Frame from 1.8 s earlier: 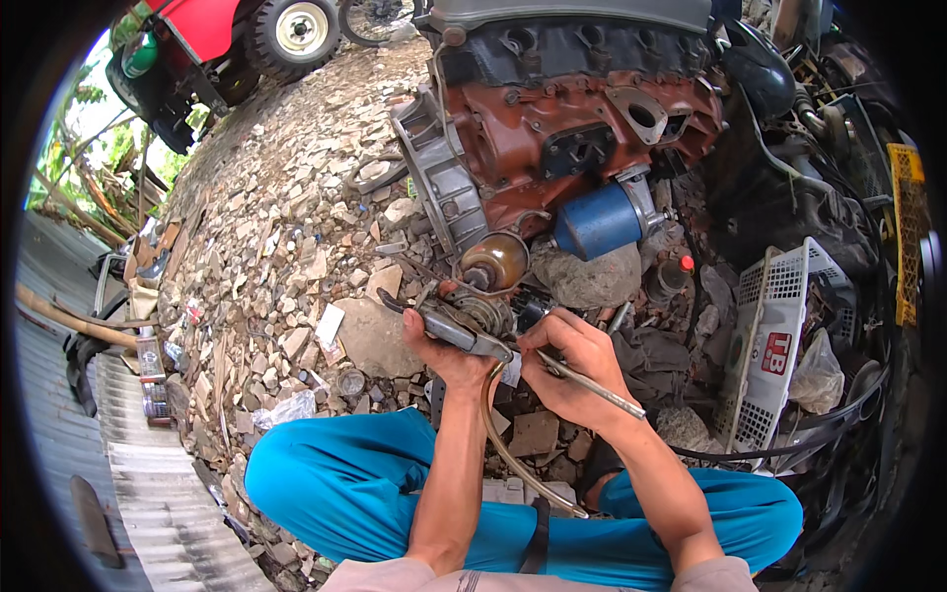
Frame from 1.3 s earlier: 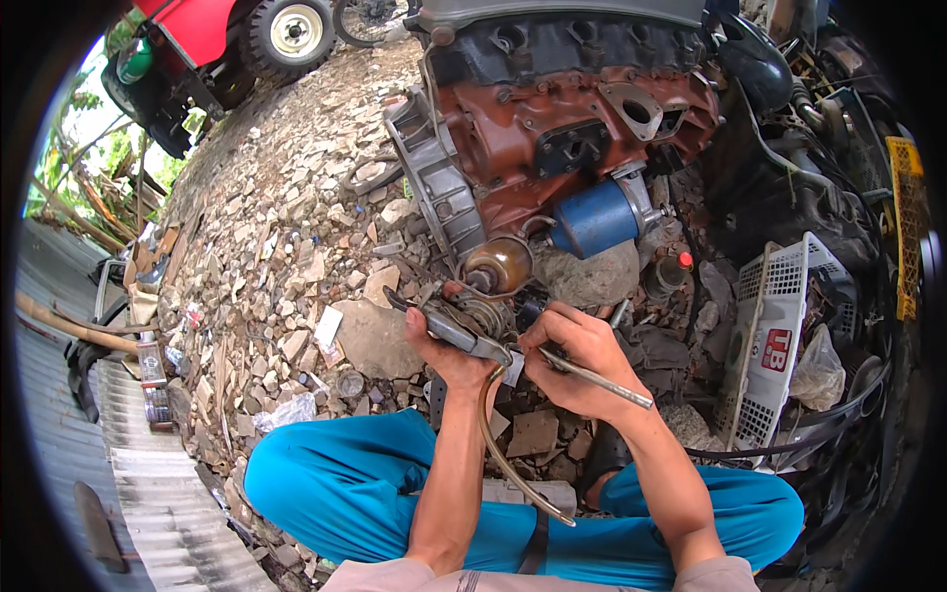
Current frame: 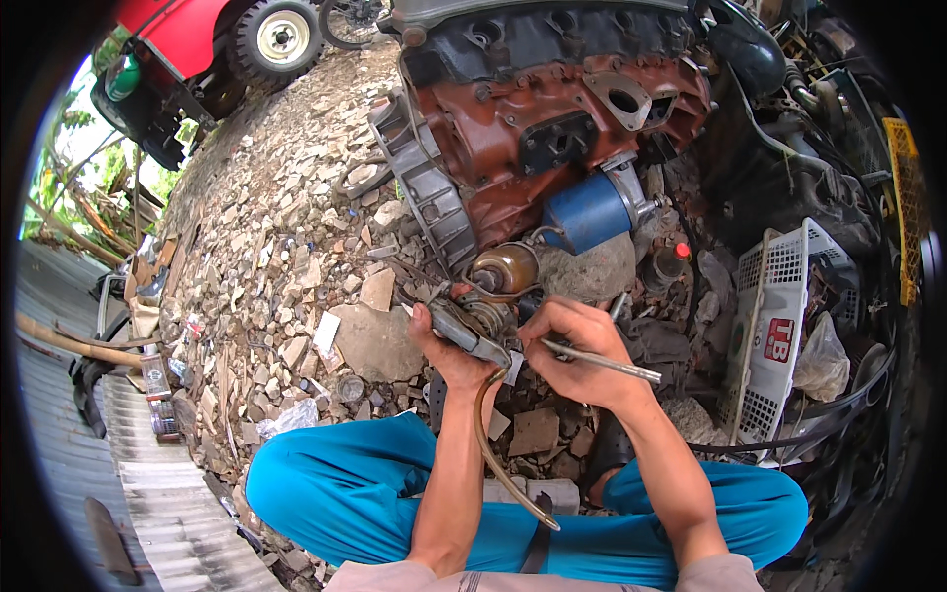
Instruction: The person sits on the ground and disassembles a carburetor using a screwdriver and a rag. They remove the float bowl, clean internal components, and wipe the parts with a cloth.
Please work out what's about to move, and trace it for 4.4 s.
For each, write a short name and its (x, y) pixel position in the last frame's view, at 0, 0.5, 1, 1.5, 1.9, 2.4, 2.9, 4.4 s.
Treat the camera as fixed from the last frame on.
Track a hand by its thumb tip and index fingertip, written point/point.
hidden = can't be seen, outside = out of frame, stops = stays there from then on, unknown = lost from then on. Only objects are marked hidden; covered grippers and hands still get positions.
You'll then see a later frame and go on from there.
metal carburetor with amber bowl and hose: (482, 314) (491, 314) (485, 310) (478, 309) (463, 309) (474, 313) (475, 327) (463, 304)
slim metal screwdriver: (601, 361) (624, 362) outside hidden outside outside outside (239, 587)
left hand: (406, 307)/(463, 283) (418, 306)/(473, 276) (418, 304)/(470, 274) (412, 303)/(460, 278) (397, 303)/(447, 278) (399, 307)/(456, 265) (388, 333)/(459, 271) (383, 301)/(446, 277)
right hand: (537, 344)/(538, 332) (536, 341)/(539, 328) (530, 342)/(534, 335) (524, 353)/(530, 343) (547, 326)/(548, 319) (574, 317)/(578, 313) (525, 370)/(535, 361) (527, 340)/(535, 332)

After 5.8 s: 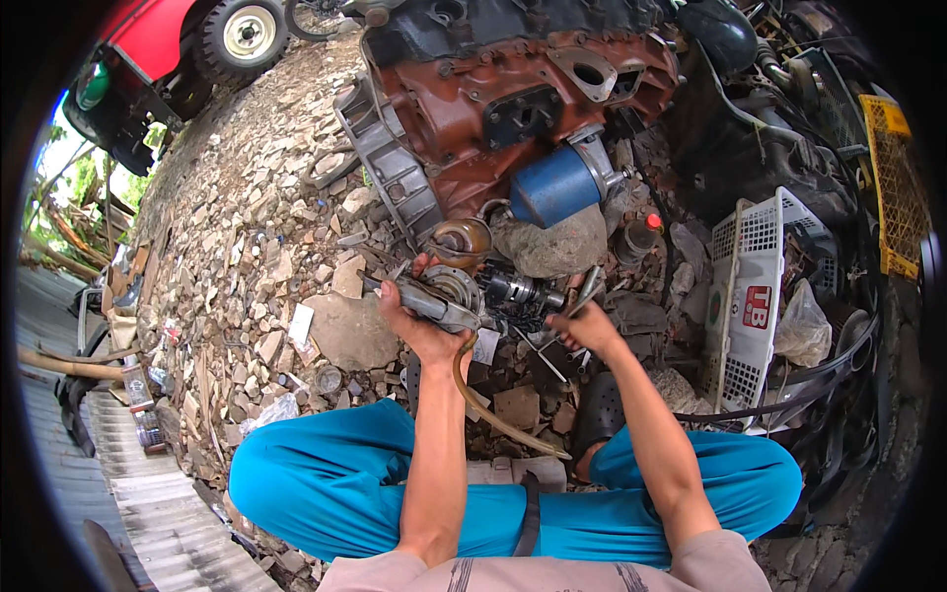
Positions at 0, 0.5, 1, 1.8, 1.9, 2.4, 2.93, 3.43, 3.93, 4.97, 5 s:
metal carburetor with amber bowl and hose: (445, 290) (460, 289) (473, 277) (486, 270) (480, 273) (492, 279) (498, 270) (509, 273) (500, 277) (511, 279) (514, 280)
slim metal screwdriver: (570, 318) (580, 337) (589, 356) stops
dark grey rag: (639, 321) (639, 321) (656, 316) (562, 272) (552, 277) (547, 291) (547, 281) (590, 284) (563, 290) (537, 313) (540, 314)
left hand: (375, 285)/(423, 261) (392, 286)/(440, 262) (395, 271)/(454, 241) (399, 277)/(459, 238) (394, 283)/(454, 238) (397, 293)/(466, 242) (412, 283)/(472, 234) (414, 278)/(475, 233) (404, 290)/(467, 229) (467, 283)/(483, 224) (474, 281)/(487, 225)
right hand: (548, 318)/(555, 323) (585, 334)/(591, 316) (656, 292)/(658, 289) (553, 286)/(550, 273) (538, 294)/(542, 275) (525, 304)/(543, 263) (532, 289)/(547, 258) (623, 251)/(632, 230) (539, 311)/(530, 283) (542, 322)/(502, 262) (543, 320)/(505, 261)

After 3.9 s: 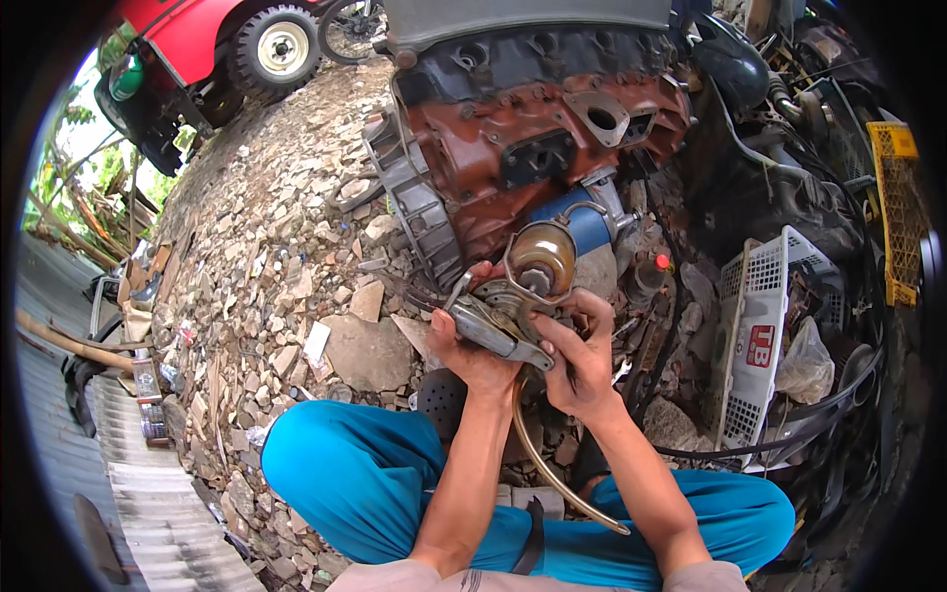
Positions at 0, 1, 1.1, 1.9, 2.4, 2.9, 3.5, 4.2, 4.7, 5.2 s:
metal carburetor with amber bowl and hose: (511, 311) (521, 313) (524, 314) (507, 312) (522, 309) (505, 301) (561, 303) (552, 307) (503, 289) (533, 308)
dark grey rag: (568, 326) (542, 346) (544, 347) (547, 335) (552, 332) (601, 304) (591, 308) (591, 307) (647, 315) (574, 303)
left hand: (422, 317)/(484, 264) (479, 314)/(498, 261) (486, 313)/(502, 262) (449, 317)/(474, 267) (478, 326)/(488, 267) (461, 273)/(486, 270) (518, 286)/(533, 285) (563, 332)/(540, 289) (509, 329)/(486, 271) (549, 349)/(515, 267)
right hand: (545, 345)/(538, 318) (548, 355)/(514, 297) (550, 353)/(516, 296) (525, 360)/(530, 318) (547, 352)/(533, 307) (638, 299)/(633, 261) (570, 293)/(585, 264) (592, 294)/(598, 263) (703, 272)/(696, 232) (563, 312)/(571, 266)

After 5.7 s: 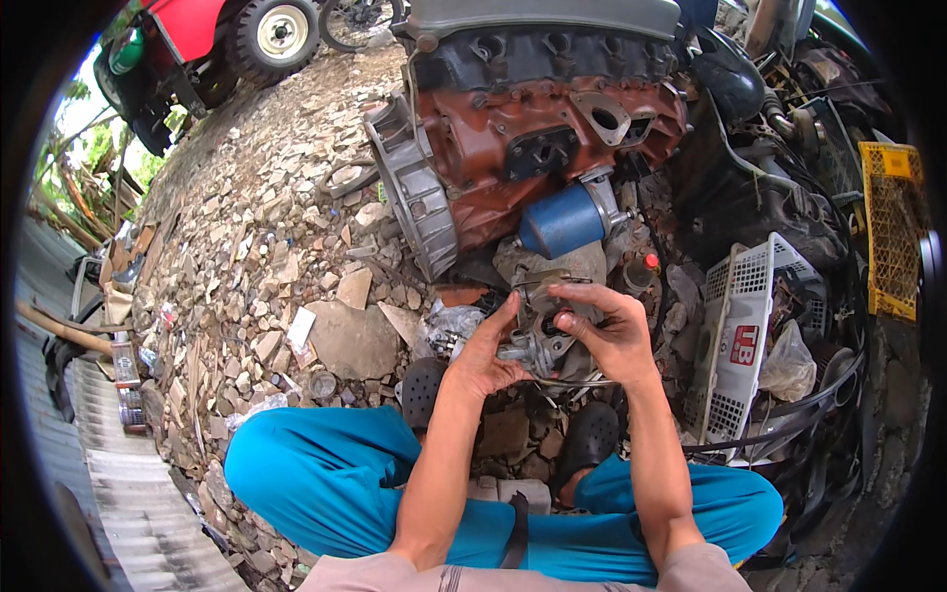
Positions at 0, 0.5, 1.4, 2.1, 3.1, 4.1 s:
metal carburetor with amber bowl and hose: (537, 326) (529, 320) (520, 303) (518, 303) (406, 282) (464, 297)
dark grey rag: (577, 318) (588, 312) (594, 296) (654, 264) (724, 281) (526, 310)
left hand: (512, 290)/(542, 304) (523, 293)/(538, 294) (517, 287)/(520, 290) (502, 287)/(520, 284) (369, 282)/(404, 259) (507, 291)/(481, 276)
right hand: (557, 322)/(554, 293) (596, 272)/(594, 259) (585, 279)/(593, 277) (745, 258)/(725, 224) (820, 311)/(816, 250) (508, 347)/(545, 276)

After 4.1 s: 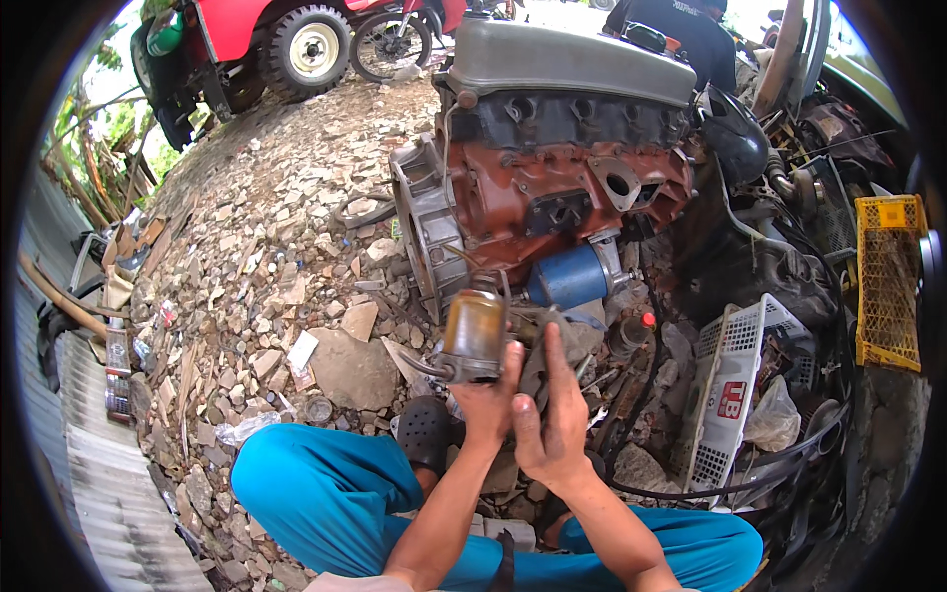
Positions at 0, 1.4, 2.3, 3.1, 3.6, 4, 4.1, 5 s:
metal carburetor with amber bowl and hose: (476, 343) (468, 334) (500, 340) (515, 337) (518, 340) (518, 343) (517, 344) (523, 349)
dark grey rag: (545, 363) (617, 406) stops
plastic bottle with red cap: (635, 330) (635, 330) (640, 317) (654, 290) (633, 296) (621, 312) (620, 313) (610, 343)
left hand: (518, 342)/(494, 325) (455, 325)/(464, 322) (486, 332)/(493, 325) (507, 325)/(512, 322) (507, 324)/(515, 327) (506, 327)/(516, 330) (506, 327)/(517, 330) (520, 332)/(529, 335)
right hand: (516, 392)/(556, 331) (600, 405)/(612, 392) (659, 323)/(625, 330) (674, 296)/(646, 290) (659, 306)/(656, 287) (642, 321)/(663, 296) (644, 325)/(664, 297) (636, 346)/(681, 306)

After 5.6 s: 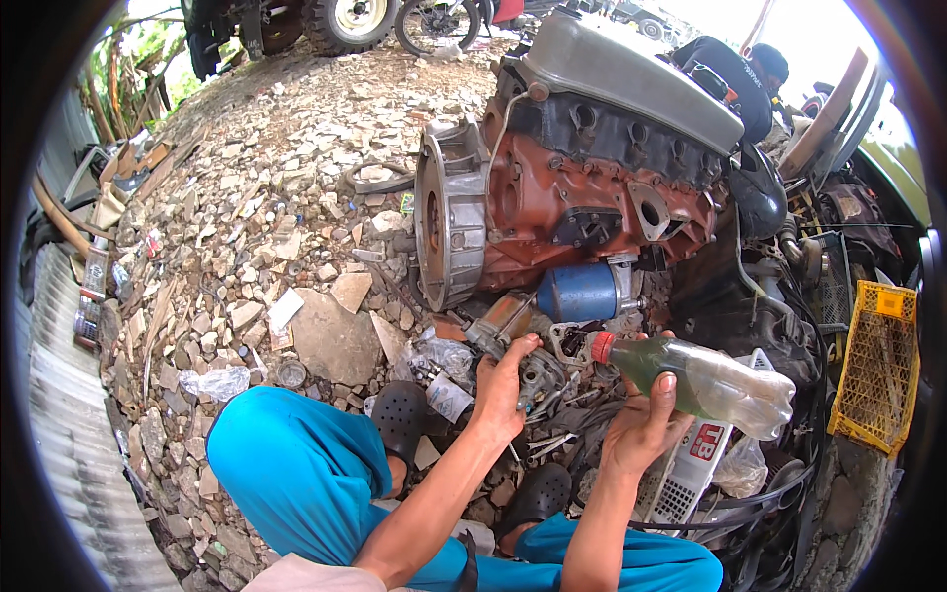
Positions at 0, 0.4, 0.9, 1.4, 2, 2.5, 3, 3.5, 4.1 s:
metal carburetor with amber bowl and hose: (530, 355) (531, 358) (526, 350) (522, 356) (500, 351) (491, 352) (480, 352) (490, 352) (491, 349)
slim metal screwdriver: (550, 443) (550, 443) (550, 443) (550, 443) (550, 443) (550, 443) (550, 443) (547, 431) (627, 367)
plastic bottle with red cap: (695, 380) (693, 377) (692, 362) (685, 346) (694, 362) (644, 362) (634, 357) stops
left hand: (532, 337)/(534, 340) (530, 338)/(537, 342) (521, 334)/(530, 338) (514, 337)/(530, 333) (491, 332)/(499, 332) (478, 330)/(488, 330) (479, 330)/(485, 335) (481, 329)/(489, 326) (485, 332)/(488, 322)
right hand: (665, 376)/(698, 347) (669, 375)/(697, 346) (675, 380)/(693, 342) (671, 382)/(688, 340) (703, 359)/(678, 354) (655, 357)/(625, 355) (536, 421)/(531, 412) (530, 434)/(530, 428) (644, 379)/(638, 363)

